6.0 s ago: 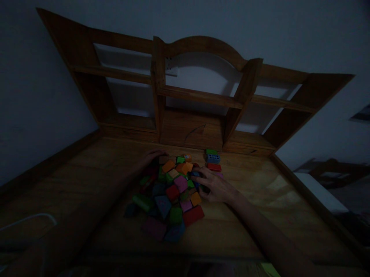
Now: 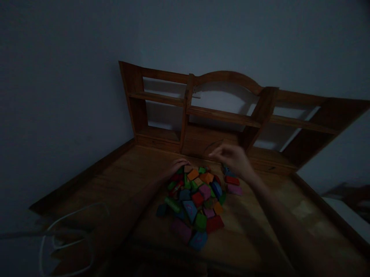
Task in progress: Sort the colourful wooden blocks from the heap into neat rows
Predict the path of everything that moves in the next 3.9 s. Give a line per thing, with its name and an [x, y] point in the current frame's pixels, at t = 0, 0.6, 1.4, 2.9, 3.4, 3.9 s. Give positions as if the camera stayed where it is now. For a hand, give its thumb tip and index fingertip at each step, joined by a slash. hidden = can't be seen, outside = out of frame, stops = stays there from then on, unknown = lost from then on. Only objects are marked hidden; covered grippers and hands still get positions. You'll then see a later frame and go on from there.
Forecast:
brown wooden block: [188, 168] [190, 167] [221, 167] [193, 170] stops
orange wooden block: [193, 175] [193, 175] [193, 175] hidden hidden [186, 171]
right hand: [214, 151]/[211, 154] [198, 171]/[189, 166] [227, 170]/[225, 165] [200, 184]/[195, 179] [195, 184]/[194, 182] [236, 192]/[232, 186]

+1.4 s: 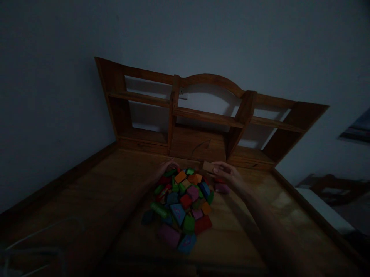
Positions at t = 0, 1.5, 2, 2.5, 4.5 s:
brown wooden block: [209, 167] [182, 171] stops
right hand: [214, 170]/[212, 165] [188, 186]/[183, 181] [182, 186]/[182, 183] [223, 191]/[219, 185] [197, 216]/[199, 198]

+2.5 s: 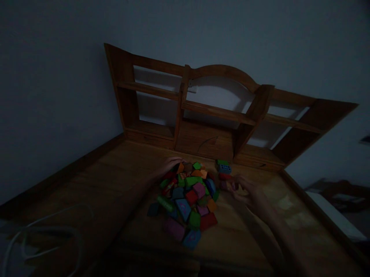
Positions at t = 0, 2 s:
right hand: [230, 189]/[227, 183] [203, 213]/[205, 195]

